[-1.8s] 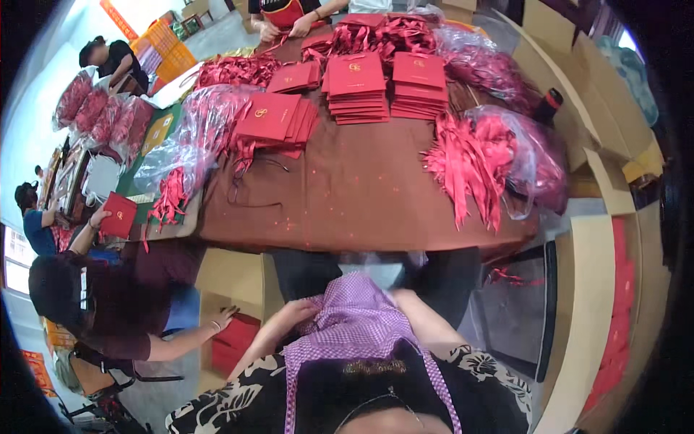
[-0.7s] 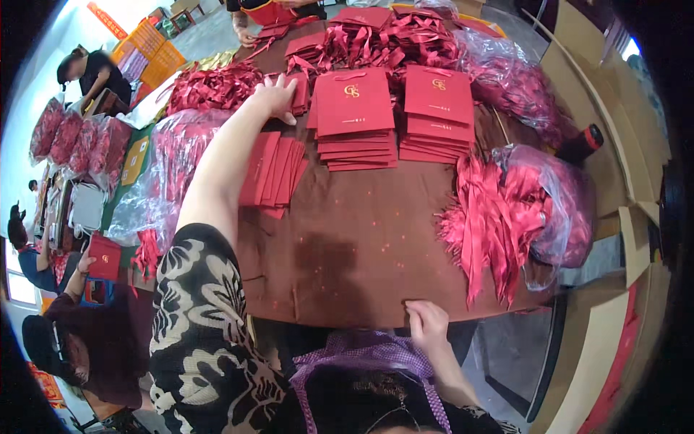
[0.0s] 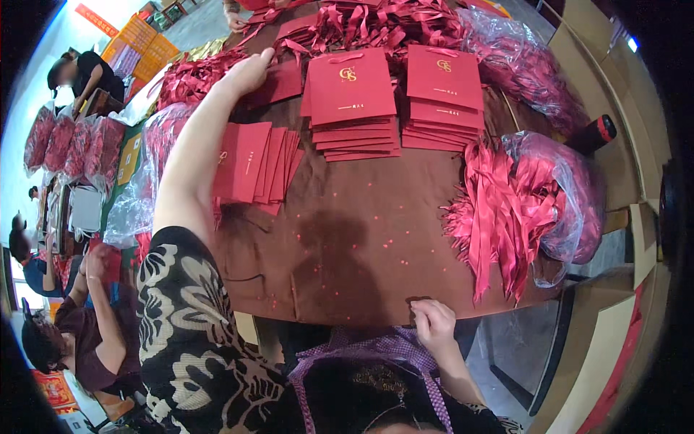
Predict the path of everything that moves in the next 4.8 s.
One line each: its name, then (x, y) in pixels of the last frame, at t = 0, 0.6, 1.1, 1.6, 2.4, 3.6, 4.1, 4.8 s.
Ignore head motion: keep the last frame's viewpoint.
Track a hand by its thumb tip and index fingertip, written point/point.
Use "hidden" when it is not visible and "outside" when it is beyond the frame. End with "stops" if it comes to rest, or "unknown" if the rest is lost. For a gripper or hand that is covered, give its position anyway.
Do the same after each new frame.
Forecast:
red paper gift bag with gold logo: (271, 80) (270, 77) (260, 76) (251, 65) (347, 311) (363, 267) (366, 260) (366, 276)
red paper gift bag with gold logo: hidden hidden hidden hidden (380, 373) (354, 406) stops
left hand: (264, 67)/(270, 55) (263, 82)/(274, 64) (256, 74)/(266, 58) (246, 71)/(256, 55) (368, 306)/(374, 284) (353, 239)/(332, 220) (338, 233)/(330, 219) (348, 252)/(326, 239)
right hand: (419, 309)/(416, 305) (420, 309)/(417, 304) (418, 309)/(416, 304) (420, 308)/(417, 302) (413, 296)/(409, 270) (482, 255)/(480, 246) (477, 286)/(473, 279) (444, 268)/(446, 267)

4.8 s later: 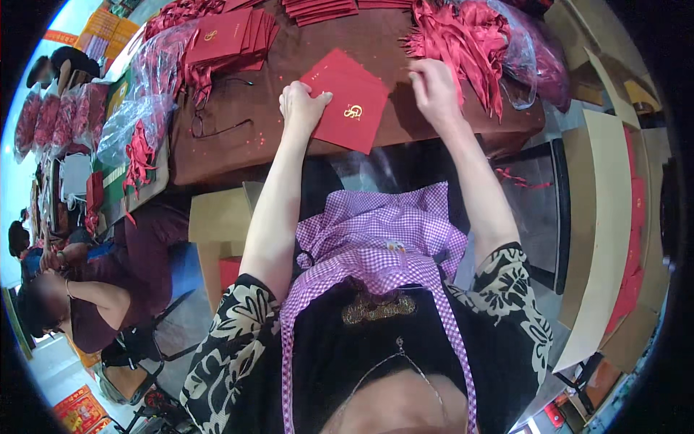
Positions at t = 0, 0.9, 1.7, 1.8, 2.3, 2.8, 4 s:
red paper gift bag with gold logo: (347, 106) (338, 73) (364, 70) (372, 71) (376, 107) (365, 104) (369, 109)
red satin ribbon: hidden (448, 56) (424, 63) (422, 63) (402, 57) (431, 82) (421, 82)
left hand: (328, 96)/(307, 91) (329, 113)/(338, 118) (369, 120)/(375, 106) (352, 88)/(352, 73) (345, 76)/(341, 69) (341, 75)/(335, 66) (356, 93)/(354, 79)
right hand: (414, 74)/(414, 69) (449, 48)/(445, 41) (405, 66)/(404, 61) (403, 68)/(403, 64) (396, 62)/(394, 58) (381, 83)/(381, 76) (366, 86)/(370, 84)

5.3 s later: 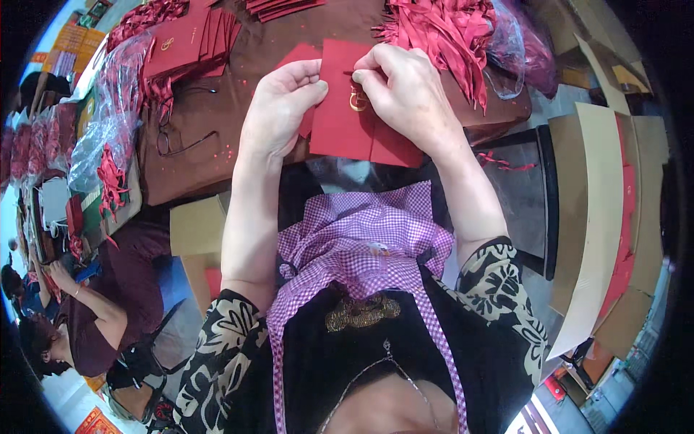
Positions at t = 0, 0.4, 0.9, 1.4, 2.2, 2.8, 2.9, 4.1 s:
red paper gift bag with gold logo: (358, 111) (368, 128) (357, 139) (353, 148) (356, 136) (353, 134) (353, 134) (346, 125)
red satin ribbon: (351, 74) (378, 57) (389, 75) (366, 86) (361, 78) (359, 76) stops
left hand: (327, 86)/(330, 65) (326, 91)/(339, 64) (332, 91)/(357, 72) (333, 92)/(356, 78) (337, 88)/(355, 74) (337, 85)/(348, 65) stops
right hand: (361, 73)/(368, 70) (392, 60)/(396, 53) (404, 81)/(407, 72) (380, 94)/(384, 87) (371, 85)/(380, 79) (368, 83)/(378, 78) (368, 82)/(378, 77) (365, 81)/(370, 77)

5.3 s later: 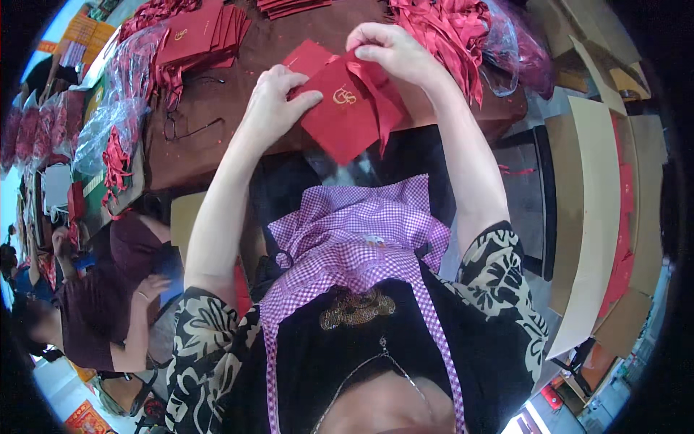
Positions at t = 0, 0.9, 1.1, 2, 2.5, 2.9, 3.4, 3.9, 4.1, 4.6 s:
red paper gift bag with gold logo: (349, 111) (301, 75) (300, 78) (311, 70) (311, 73) (321, 80) (323, 81) (308, 83) (303, 79) (306, 69)
red satin ribbon: (371, 89) (312, 50) (312, 50) (317, 48) (312, 52) (325, 54) (326, 55) (308, 52) stops
left hand: (307, 91)/(301, 80) (262, 77)/(258, 69) (264, 79)/(260, 72) (280, 102)/(286, 84) (287, 102)/(289, 78) (288, 99)/(291, 81) (291, 97)/(292, 81) stops
right hand: (357, 53)/(351, 50) (388, 183)/(380, 185) (359, 165)/(350, 167) (374, 87)/(358, 82) (365, 83)/(359, 78) (387, 81)/(378, 74) (393, 74)/(385, 67) (308, 83)/(306, 76) stops

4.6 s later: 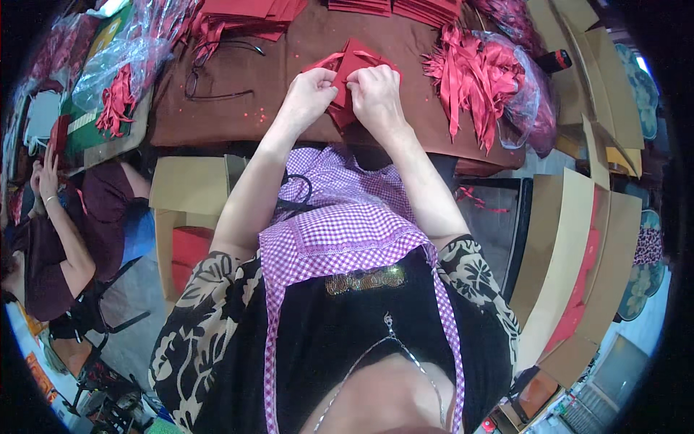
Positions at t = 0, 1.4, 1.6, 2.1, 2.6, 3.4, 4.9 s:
red paper gift bag with gold logo: (354, 72) (358, 77) (356, 76) (355, 76) (361, 111) (365, 119) (374, 136)
red satin ribbon: (371, 58) (383, 58) (383, 56) (378, 59) (359, 61) (347, 90) (367, 75)
left hand: (333, 90)/(333, 78) (333, 83)/(334, 70) (331, 83)/(333, 68) (332, 88)/(337, 74) (338, 91)/(345, 78) (334, 81)/(335, 81) (361, 101)/(360, 85)
right hand: (353, 84)/(354, 81) (359, 85)/(363, 79) (359, 84)/(363, 78) (355, 86)/(356, 84) (359, 87)/(357, 72) (374, 97)/(370, 96) (379, 82)/(356, 77)

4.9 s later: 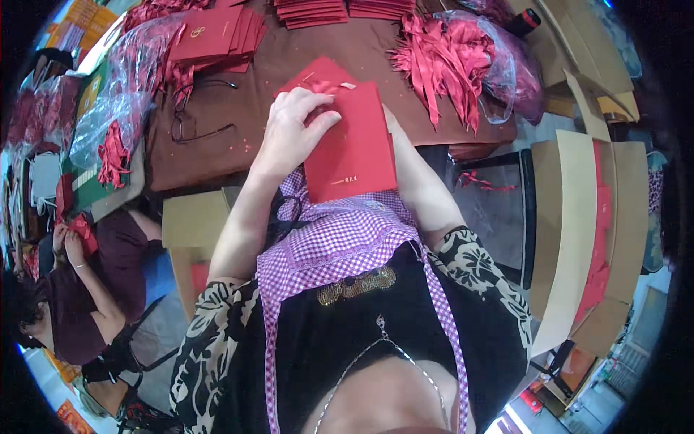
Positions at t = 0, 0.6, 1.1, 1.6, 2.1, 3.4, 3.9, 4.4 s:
red paper gift bag with gold logo: (349, 143) (339, 127) (328, 119) (322, 115) (322, 116) (322, 123) (324, 125) (320, 132)
red satin ribbon: (327, 87) (299, 94) (286, 149) (281, 146) (284, 146) (283, 85) stops
red satin ribbon: hidden hidden (436, 97) (418, 94) (414, 108) (377, 67) (375, 65) (308, 91)
left hand: (327, 113)/(323, 98) (315, 113)/(315, 108) (299, 105)/(304, 99) (297, 103)/(298, 95) (301, 101)/(299, 91) (304, 101)/(298, 88) stops
right hand: (342, 90)/(320, 91) (375, 99)/(370, 90) (441, 114)/(448, 112) (425, 95)/(419, 83) (352, 90)/(353, 82) (317, 94)/(323, 91) (320, 93)/(323, 92) (315, 99)/(320, 91)

